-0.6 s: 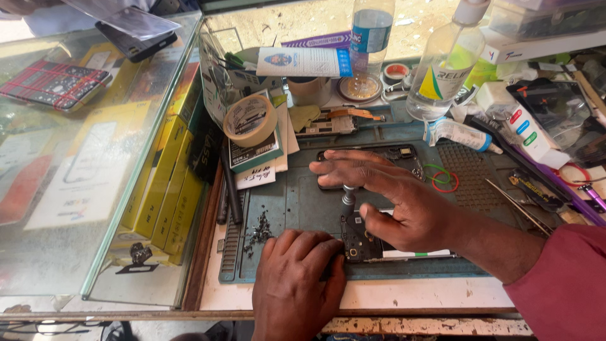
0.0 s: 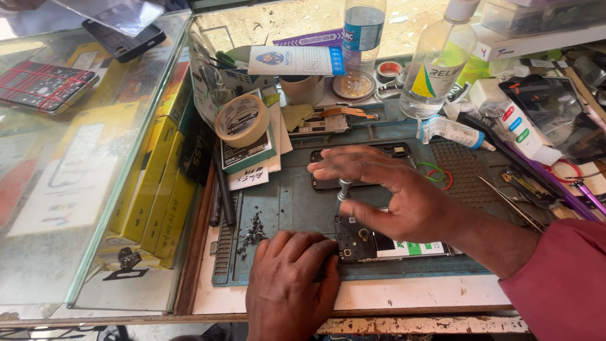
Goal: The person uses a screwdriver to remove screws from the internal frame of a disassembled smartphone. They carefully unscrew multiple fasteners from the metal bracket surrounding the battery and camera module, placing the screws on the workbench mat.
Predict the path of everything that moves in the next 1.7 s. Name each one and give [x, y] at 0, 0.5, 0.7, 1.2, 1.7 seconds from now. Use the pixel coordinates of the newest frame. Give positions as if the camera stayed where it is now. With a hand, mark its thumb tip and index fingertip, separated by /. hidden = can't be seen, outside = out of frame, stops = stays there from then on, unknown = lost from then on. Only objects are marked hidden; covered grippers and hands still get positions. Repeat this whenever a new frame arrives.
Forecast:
right hand: [343, 209]/[317, 177] [346, 207]/[322, 179] [357, 207]/[325, 183] [350, 208]/[326, 179] [360, 208]/[330, 173]

